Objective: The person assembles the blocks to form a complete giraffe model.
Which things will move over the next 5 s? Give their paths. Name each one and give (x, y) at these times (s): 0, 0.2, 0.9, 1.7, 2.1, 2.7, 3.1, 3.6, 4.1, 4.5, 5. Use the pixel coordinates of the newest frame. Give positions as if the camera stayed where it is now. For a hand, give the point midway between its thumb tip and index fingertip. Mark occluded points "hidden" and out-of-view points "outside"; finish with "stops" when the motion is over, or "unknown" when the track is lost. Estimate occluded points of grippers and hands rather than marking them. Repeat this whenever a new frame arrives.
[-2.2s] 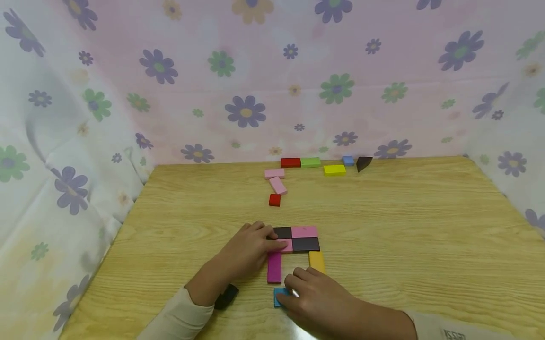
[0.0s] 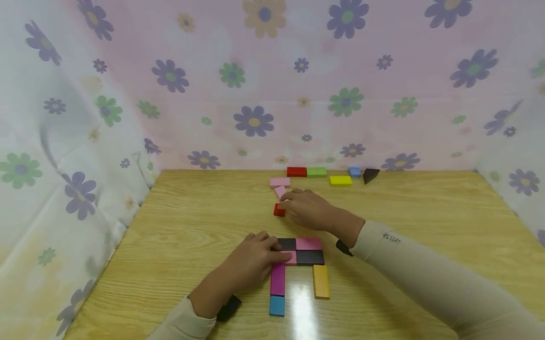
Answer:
red square block: (279, 210) (279, 210) (279, 213) (285, 209) (300, 212) (315, 249) (330, 288) (332, 321) (328, 322) (325, 316) (324, 311)
right hand: (290, 212) (286, 210) (284, 213) (290, 211) (304, 216) (315, 251) (330, 292) (333, 328) (332, 326) (331, 319) (330, 317)

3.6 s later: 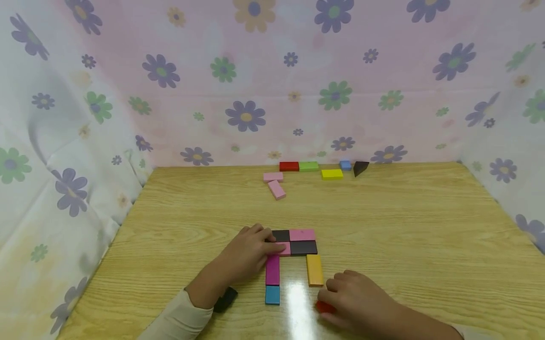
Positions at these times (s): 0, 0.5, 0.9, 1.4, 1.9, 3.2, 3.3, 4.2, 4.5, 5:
red square block: (325, 306) (322, 308) (319, 302) (318, 297) stops
bright yellow rectangular block: (332, 174) (332, 174) (332, 174) (332, 174) (332, 174) (332, 174) (332, 174) (332, 174) (330, 175) (328, 186)
right hand: (326, 312) (325, 311) (325, 304) (324, 302) (323, 300) (345, 213) (346, 205) (333, 177) (333, 182) (330, 192)

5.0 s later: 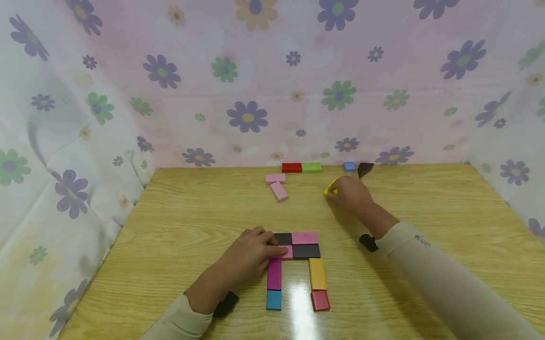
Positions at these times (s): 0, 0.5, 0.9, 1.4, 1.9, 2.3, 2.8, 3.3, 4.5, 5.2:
bright yellow rectangular block: (331, 188) (327, 211) (327, 226) (327, 231) stops
light green rectangular block: (312, 167) (312, 167) (312, 167) (312, 167) (312, 167) (312, 167) (312, 167) (312, 167) (310, 174) (324, 187)
right hand: (333, 194) (329, 214) (331, 235) (331, 241) (330, 242) (329, 241) (321, 205) (316, 180) (316, 178) (328, 187)

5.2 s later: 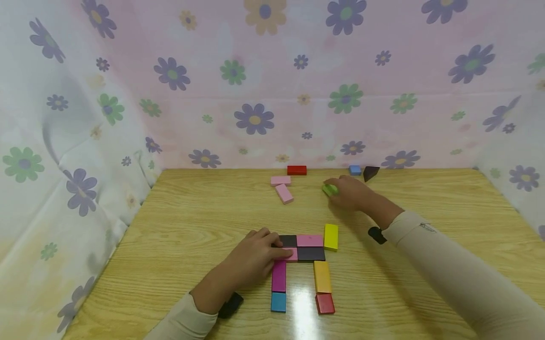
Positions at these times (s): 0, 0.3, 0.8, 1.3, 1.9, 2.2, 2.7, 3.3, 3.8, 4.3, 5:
light green rectangular block: (330, 190) (333, 200) (333, 212) stops
light pink rectangular block: (284, 193) (284, 193) (284, 193) (284, 193) (284, 193) (284, 193) (284, 193) (284, 193) (284, 195) (288, 197) (294, 202)
right hand: (334, 190) (333, 201) (333, 208) (334, 210) (335, 210) (335, 203) (309, 191) (290, 197) (290, 199) (292, 202) (295, 206)

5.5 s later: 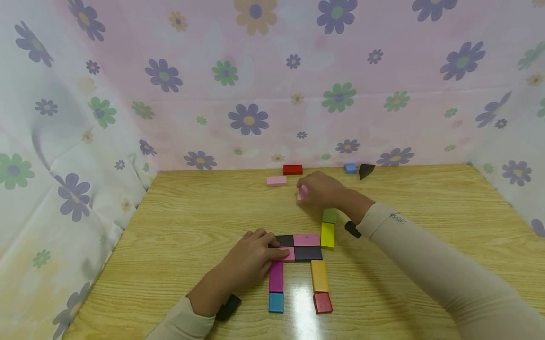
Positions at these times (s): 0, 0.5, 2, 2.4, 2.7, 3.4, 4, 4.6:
light pink rectangular block: (302, 194) (329, 188) (331, 194) stops
red rectangular block: (293, 170) (293, 170) (293, 170) (293, 170) (293, 170) (293, 170) (295, 174) (299, 180)
right hand: (303, 196) (328, 190) (333, 193) (325, 185) (312, 180) (298, 173) (300, 177) (305, 183)

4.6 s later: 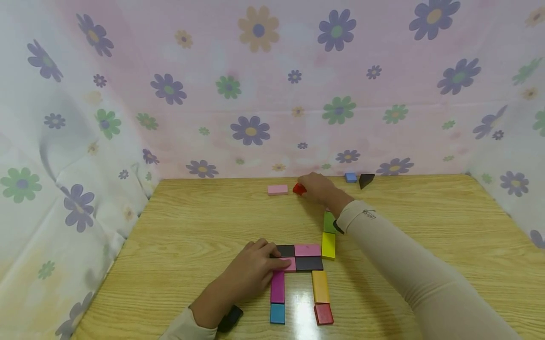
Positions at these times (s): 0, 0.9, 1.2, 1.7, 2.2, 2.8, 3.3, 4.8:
red rectangular block: (300, 189) (336, 180) (335, 185) stops
right hand: (306, 192) (340, 180) (341, 183) (340, 184) (354, 173) (356, 180) (351, 180) (377, 180)

